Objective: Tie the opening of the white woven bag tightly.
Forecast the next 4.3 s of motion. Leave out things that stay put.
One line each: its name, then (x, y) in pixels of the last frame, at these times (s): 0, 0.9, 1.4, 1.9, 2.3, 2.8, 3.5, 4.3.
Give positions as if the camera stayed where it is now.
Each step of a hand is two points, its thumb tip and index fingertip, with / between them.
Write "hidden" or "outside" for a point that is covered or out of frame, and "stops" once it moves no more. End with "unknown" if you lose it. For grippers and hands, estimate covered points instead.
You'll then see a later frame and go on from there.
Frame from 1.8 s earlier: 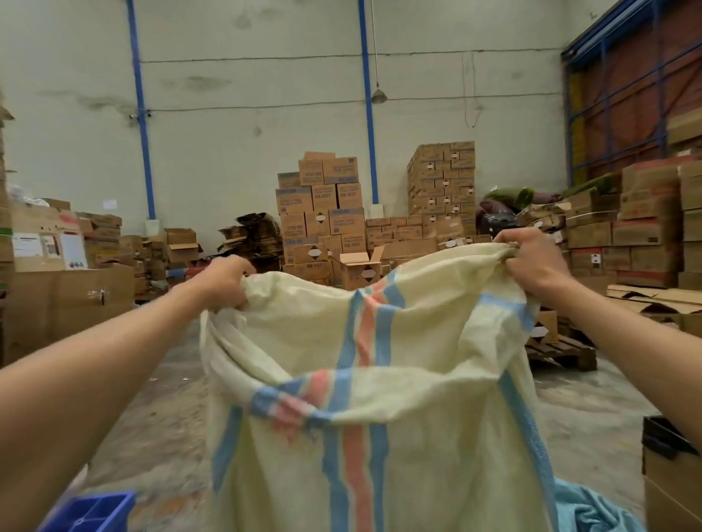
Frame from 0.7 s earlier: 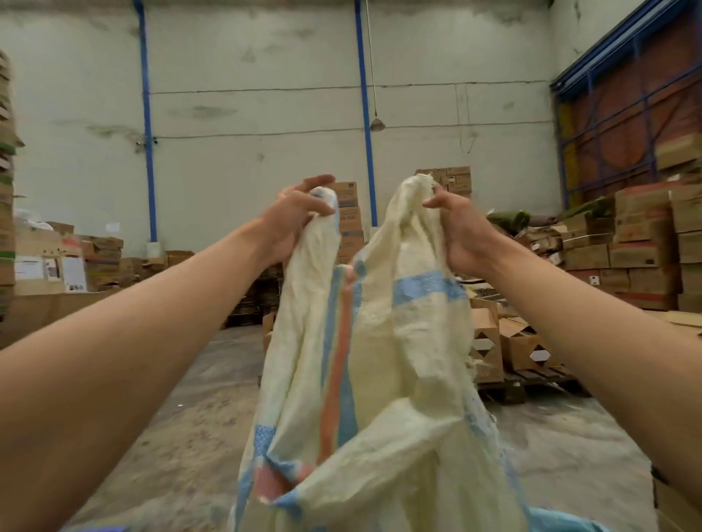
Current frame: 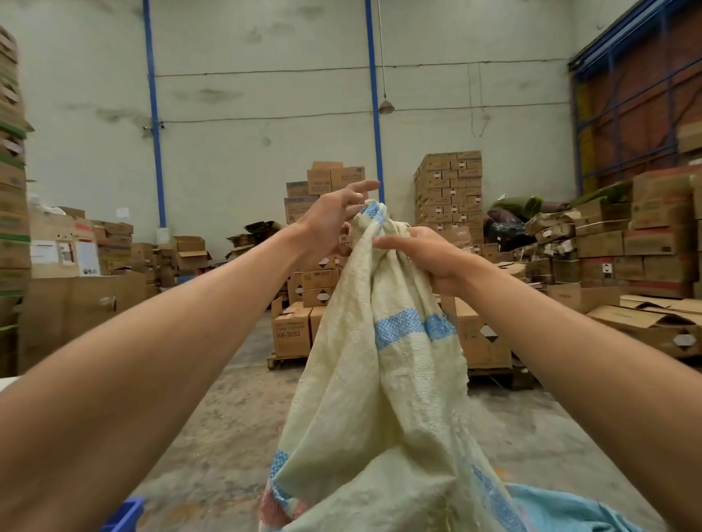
white woven bag with blue and red stripes: (378, 406) (387, 458) (374, 447) (383, 447) (401, 451) (386, 444) (392, 429) (388, 444)
left hand: (358, 198)/(382, 186) (349, 333)/(346, 344) (354, 262)/(358, 257) (368, 293)/(323, 273) (393, 326)/(377, 307) (377, 307)/(360, 324) (374, 310)/(375, 307) (355, 300)/(364, 296)
right hand: (369, 246)/(372, 249) (409, 283)/(403, 274) (378, 283)/(357, 307) (396, 299)/(381, 295) (361, 283)/(367, 285) (423, 322)/(410, 315) (373, 231)/(369, 218) (394, 389)/(417, 354)

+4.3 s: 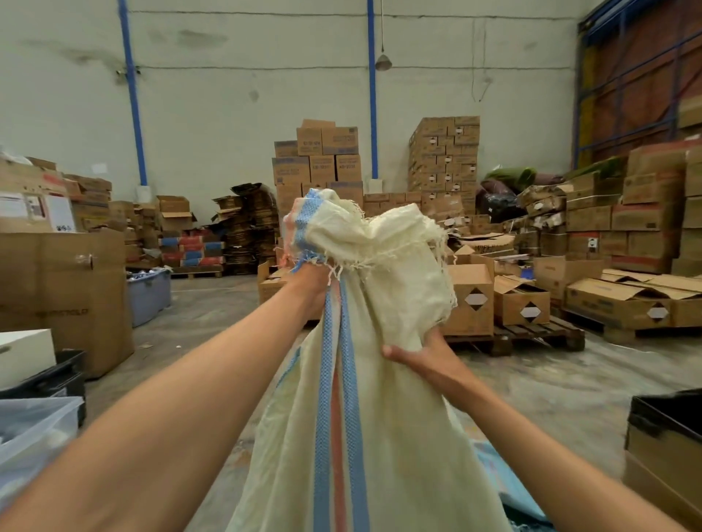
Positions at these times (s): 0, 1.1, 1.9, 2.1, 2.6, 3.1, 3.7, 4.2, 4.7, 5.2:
white woven bag with blue and red stripes: (367, 406) (365, 461) outside outside outside outside outside outside outside outside
left hand: (338, 259)/(349, 256) (372, 459)/(365, 415) (367, 407)/(362, 419) (365, 432)/(344, 424) (357, 456)/(359, 484) (360, 478)/(361, 484) outside outside outside outside
right hand: (376, 352)/(402, 317) (353, 283)/(343, 302) outside/(363, 464) (333, 522)/(329, 484) (347, 526)/(347, 512) outside outside outside outside outside

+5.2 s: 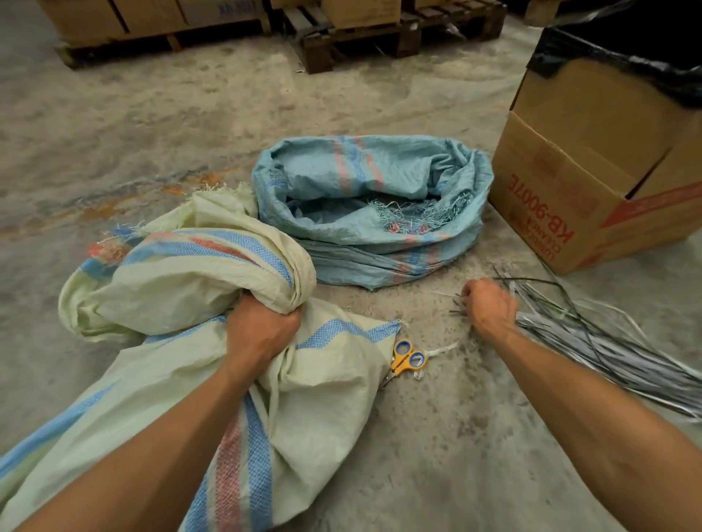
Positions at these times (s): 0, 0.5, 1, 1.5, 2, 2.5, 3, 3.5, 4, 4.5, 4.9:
white woven bag with blue and red stripes: (230, 389) (232, 388) (229, 391) (180, 405) (131, 441) (144, 427) (143, 421) (178, 379) (163, 402) (144, 407) (152, 396)
thin white plastic tie string: (516, 320) (521, 315) (547, 283) (477, 248) (283, 269) (230, 292) (148, 290) (131, 273) (117, 289) (94, 292) outside
left hand: (301, 300)/(275, 279) (299, 302)/(274, 283) (285, 299)/(254, 276) (183, 273)/(187, 277) (138, 285)/(158, 275) (145, 291)/(137, 273) (136, 269)/(154, 260) (168, 254)/(179, 277) (112, 248)/(53, 282) outside outside
right hand: (472, 299)/(466, 296) (473, 285)/(469, 287) (469, 230)/(470, 231) (339, 150)/(344, 160) (205, 263)/(212, 271) (165, 272)/(160, 285) (160, 271)/(165, 283) (130, 300)/(172, 287) (147, 291)/(187, 271) (150, 288)/(190, 275) (165, 286)/(200, 263)

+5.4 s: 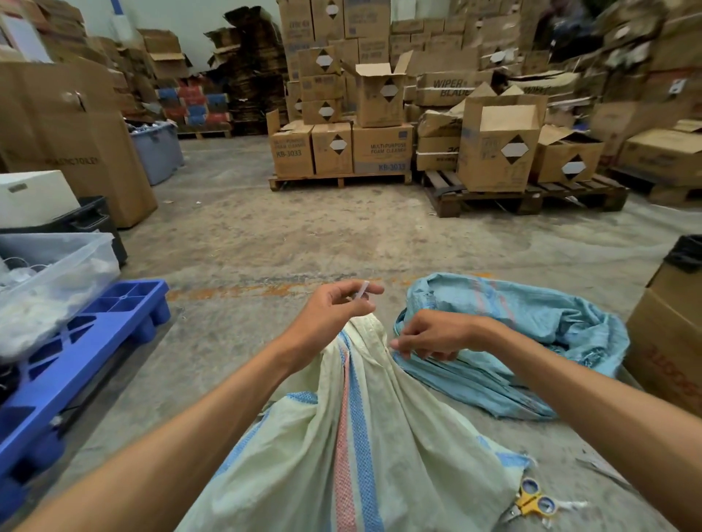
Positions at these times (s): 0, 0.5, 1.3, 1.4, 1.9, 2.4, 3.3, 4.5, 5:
thin white plastic tie string: (361, 294) (362, 263) (365, 279) (361, 311) (361, 312) (360, 289) (344, 328) stops
left hand: (370, 300)/(383, 289) (354, 284)/(387, 254) (315, 312)/(325, 305) (342, 338)/(350, 327) (367, 321)/(382, 332) (374, 315)/(391, 341) (347, 314)/(347, 332) (319, 339)/(328, 340) (349, 349)/(355, 324)
right hand: (386, 341)/(408, 358) (364, 321)/(371, 338) (350, 303)/(344, 321) (350, 301)/(344, 320) (345, 283)/(347, 307) (356, 282)/(345, 272) (360, 305)/(370, 296) (361, 334)/(351, 335) (351, 329)/(351, 343)

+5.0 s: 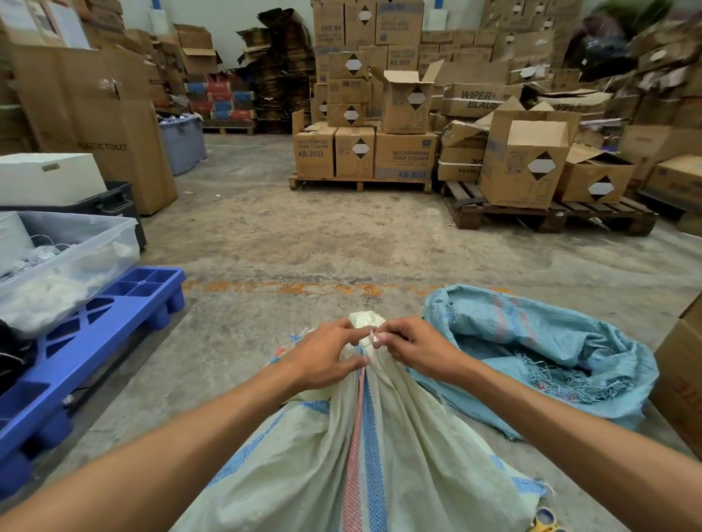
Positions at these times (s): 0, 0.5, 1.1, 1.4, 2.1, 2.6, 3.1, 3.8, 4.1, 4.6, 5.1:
thin white plastic tie string: (372, 336) (376, 326) (392, 358) (387, 368) (379, 374) (373, 377) (373, 379) (378, 382) (387, 374) (377, 367) (378, 362)
left hand: (371, 355)/(378, 329) (356, 319)/(353, 345) (320, 324)/(300, 338) (352, 371)/(344, 363) (363, 369)/(374, 373) (331, 362)/(341, 372) (356, 374)/(347, 380) (362, 374)/(358, 389) (377, 359)/(381, 368) (377, 341)/(375, 365) (375, 347)/(384, 357)
right hand: (375, 334)/(374, 349) (395, 324)/(390, 330) (419, 356)/(420, 367) (448, 359)/(439, 365) (393, 383)/(396, 374) (391, 381)/(391, 387) (393, 384)/(392, 388) (401, 385)/(402, 389) (398, 374)/(407, 388) (391, 351)/(387, 359) (386, 362)/(381, 359)

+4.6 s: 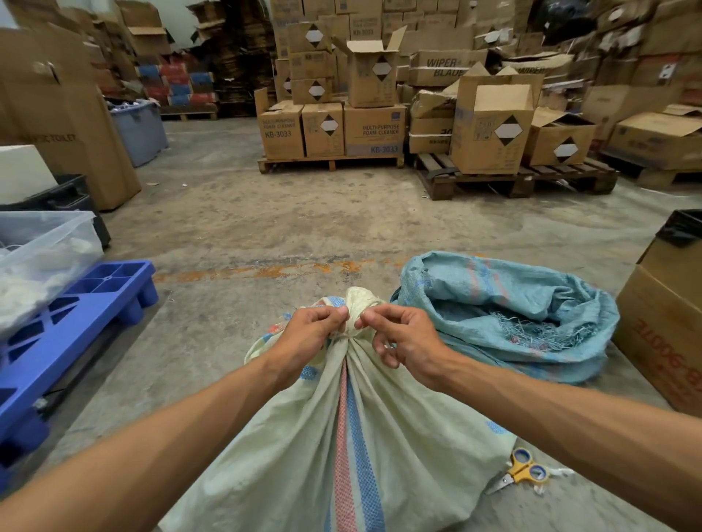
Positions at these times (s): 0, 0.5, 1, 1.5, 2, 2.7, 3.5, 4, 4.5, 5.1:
thin white plastic tie string: (351, 331) (352, 327) (356, 328) (351, 339) (353, 339) (351, 333) (354, 343) (351, 344) (346, 345) (359, 346)
left hand: (350, 306)/(348, 329) (348, 313)/(359, 322) (352, 329)/(363, 323) (353, 338)/(350, 334) (352, 340)/(332, 329) (351, 337)/(340, 333) (345, 344)/(346, 339) (344, 339)/(346, 340) (312, 351)/(316, 353) (328, 348)/(323, 355)
right hand: (363, 314)/(360, 323) (359, 326)/(355, 324) (362, 330)/(356, 325) (350, 337)/(352, 318) (355, 334)/(358, 336) (354, 330)/(351, 329) (356, 337)/(357, 348) (352, 340)/(355, 349) (366, 333)/(369, 342) (380, 332)/(383, 337)

